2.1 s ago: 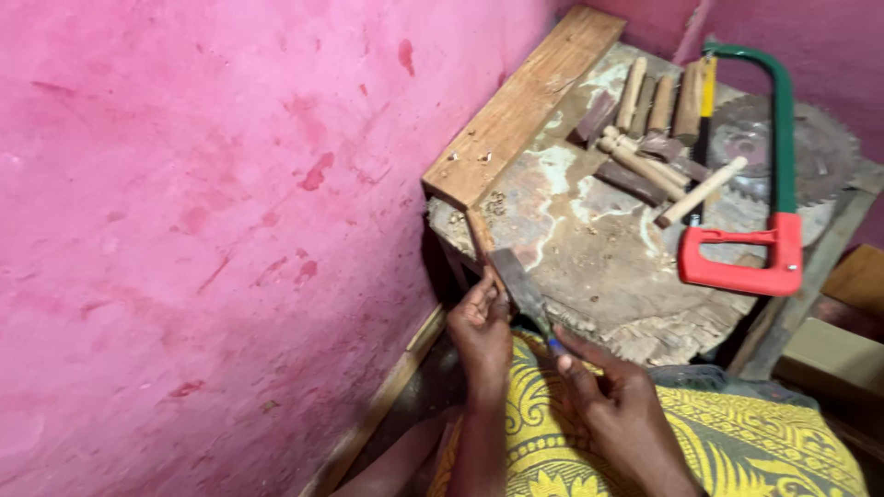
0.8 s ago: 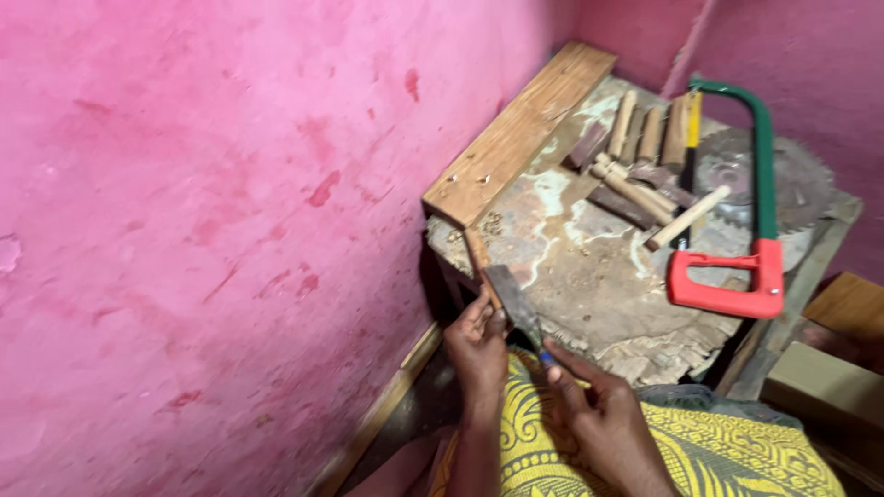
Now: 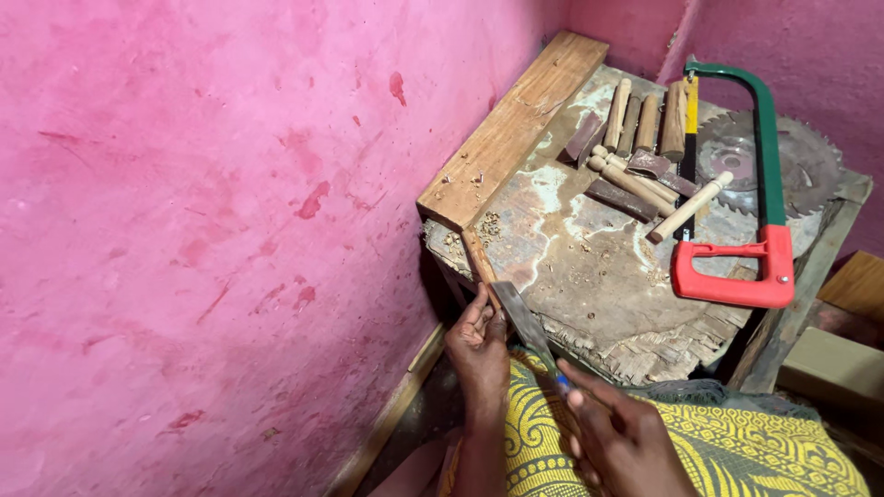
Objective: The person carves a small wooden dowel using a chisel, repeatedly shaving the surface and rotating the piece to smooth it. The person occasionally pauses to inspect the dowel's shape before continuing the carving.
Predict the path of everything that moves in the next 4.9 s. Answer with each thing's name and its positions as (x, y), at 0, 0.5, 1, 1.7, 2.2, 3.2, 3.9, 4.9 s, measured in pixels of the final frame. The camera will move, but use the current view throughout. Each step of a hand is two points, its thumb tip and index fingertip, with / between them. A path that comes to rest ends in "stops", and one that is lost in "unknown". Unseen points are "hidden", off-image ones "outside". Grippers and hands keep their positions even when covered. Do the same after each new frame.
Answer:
small light-brown wooden dowel: (481, 268) (479, 271) (476, 271) (479, 272) (477, 270) (478, 272) (497, 292) (524, 282)
wood-handled chisel with blue band: (551, 363) (554, 373) (519, 318) (540, 356) (525, 327) (539, 352) (625, 306) (624, 280)
left hand: (503, 314)/(486, 285) (499, 316)/(483, 291) (496, 314)/(483, 288) (499, 313)/(484, 287) (498, 315)/(484, 288) (499, 311)/(485, 285) (452, 304)/(469, 297) (535, 302)/(549, 296)
right hand: (572, 395)/(559, 371) (568, 391)/(554, 367) (537, 348)/(523, 328) (561, 389)/(550, 366) (538, 350)/(526, 331) (556, 383)/(544, 356) (610, 360)/(611, 364) (554, 323)/(586, 319)

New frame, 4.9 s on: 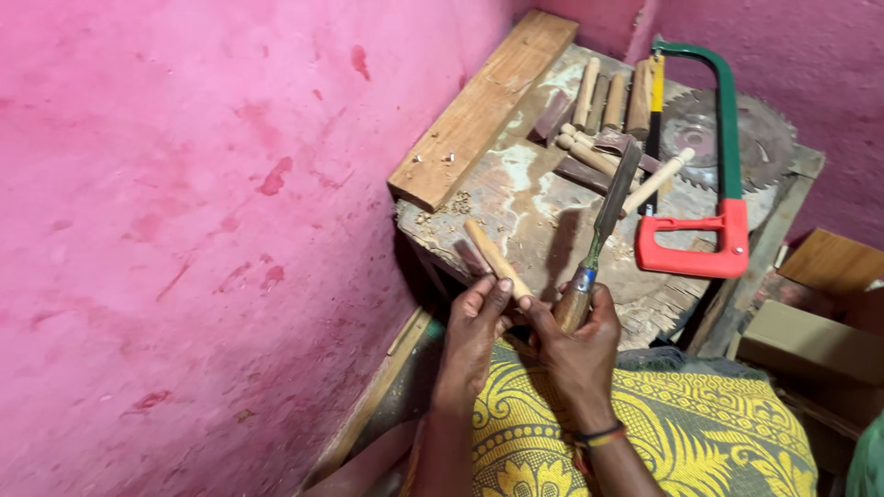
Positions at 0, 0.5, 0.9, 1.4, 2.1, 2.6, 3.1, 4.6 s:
small light-brown wooden dowel: (497, 262) (467, 247) (462, 251) (463, 248) (462, 249) (462, 255) (456, 258) (455, 256)
wood-handled chisel with blue band: (593, 257) (542, 225) (514, 228) (547, 330) (533, 362) (531, 351) (515, 342) (517, 343)
left hand: (509, 281)/(523, 276) (489, 304)/(462, 254) (478, 298)/(457, 257) (482, 284)/(462, 260) (478, 302)/(465, 271) (479, 306)/(465, 278) (472, 302)/(458, 276) (469, 296)/(458, 277)
right hand: (526, 300)/(557, 296) (485, 270)/(524, 267) (467, 281)/(507, 276) (556, 384)/(558, 340) (546, 388)/(545, 364) (558, 400)/(553, 371) (541, 387)/(535, 362) (530, 379)/(522, 355)

